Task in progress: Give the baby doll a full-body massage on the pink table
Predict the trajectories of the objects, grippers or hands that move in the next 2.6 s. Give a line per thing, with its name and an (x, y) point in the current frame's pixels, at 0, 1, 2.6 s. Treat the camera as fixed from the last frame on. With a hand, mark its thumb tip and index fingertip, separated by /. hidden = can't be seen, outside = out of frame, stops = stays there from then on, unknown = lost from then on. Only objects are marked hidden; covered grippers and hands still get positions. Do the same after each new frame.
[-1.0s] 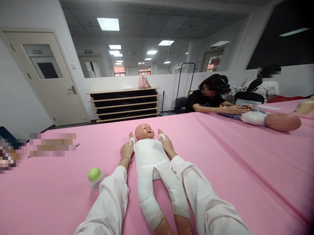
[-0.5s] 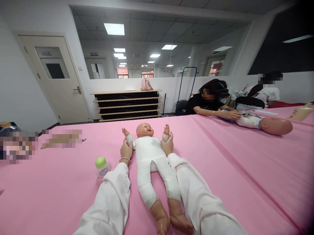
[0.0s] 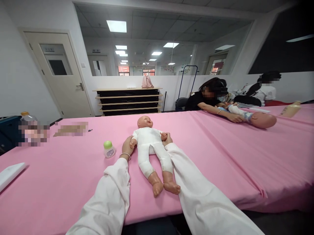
left hand: (133, 144)/(134, 136) (134, 127)/(134, 128) (133, 135)/(131, 130)
right hand: (164, 130)/(163, 129) (160, 125)/(161, 121) (160, 130)/(161, 127)

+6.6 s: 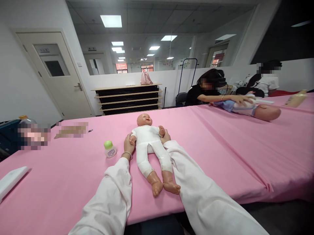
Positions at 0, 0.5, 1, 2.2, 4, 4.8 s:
left hand: (132, 140)/(133, 133) (135, 127)/(130, 121) (135, 126)/(133, 123) unknown
right hand: (160, 131)/(161, 129) (159, 126)/(161, 120) (159, 124)/(161, 119) (159, 131)/(164, 124) (154, 134)/(157, 127) (158, 123)/(158, 121)

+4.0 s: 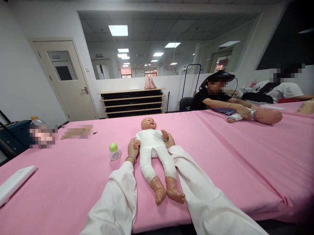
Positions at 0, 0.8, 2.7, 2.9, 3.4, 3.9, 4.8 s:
left hand: (136, 145)/(138, 138) (138, 129)/(135, 128) (132, 132)/(122, 133) (136, 131)/(127, 126) (139, 132)/(137, 124) (135, 130)/(127, 126) (133, 131)/(124, 129)
right hand: (159, 138)/(162, 131) (163, 127)/(163, 125) (170, 127)/(176, 123) (162, 128)/(165, 119) (160, 130)/(160, 123) (167, 128)/(171, 123) (172, 128)/(178, 128)

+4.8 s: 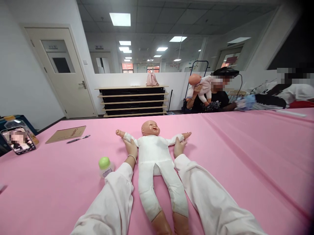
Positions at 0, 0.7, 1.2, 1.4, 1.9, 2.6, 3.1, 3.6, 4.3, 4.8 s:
left hand: (131, 139)/(121, 135) (141, 140)/(141, 131) unknown
right hand: (178, 137)/(185, 136) (163, 142)/(157, 136) (176, 138)/(182, 134) (165, 141)/(162, 133) (165, 141)/(163, 133) (168, 141)/(169, 130) (169, 140)/(171, 130) (173, 138)/(181, 131) (165, 143)/(158, 136) (176, 138)/(182, 134)

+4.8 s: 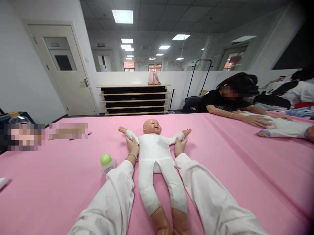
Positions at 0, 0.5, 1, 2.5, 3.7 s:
left hand: (133, 137)/(126, 132) (141, 139)/(144, 131) (135, 137)/(130, 132) stops
right hand: (177, 137)/(184, 133) (166, 141)/(158, 135) (173, 137)/(177, 132) (173, 137)/(180, 131) unknown

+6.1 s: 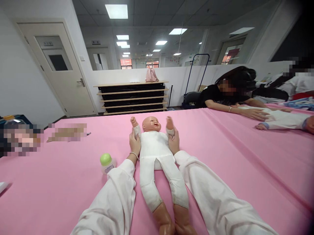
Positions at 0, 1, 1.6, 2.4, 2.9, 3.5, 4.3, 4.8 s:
right hand: (170, 134)/(172, 126) (176, 133)/(181, 130) (165, 138)/(159, 131) (172, 134)/(176, 126) (167, 137)/(161, 131) (171, 135)/(173, 126) (174, 133)/(175, 126) (166, 137)/(161, 131)

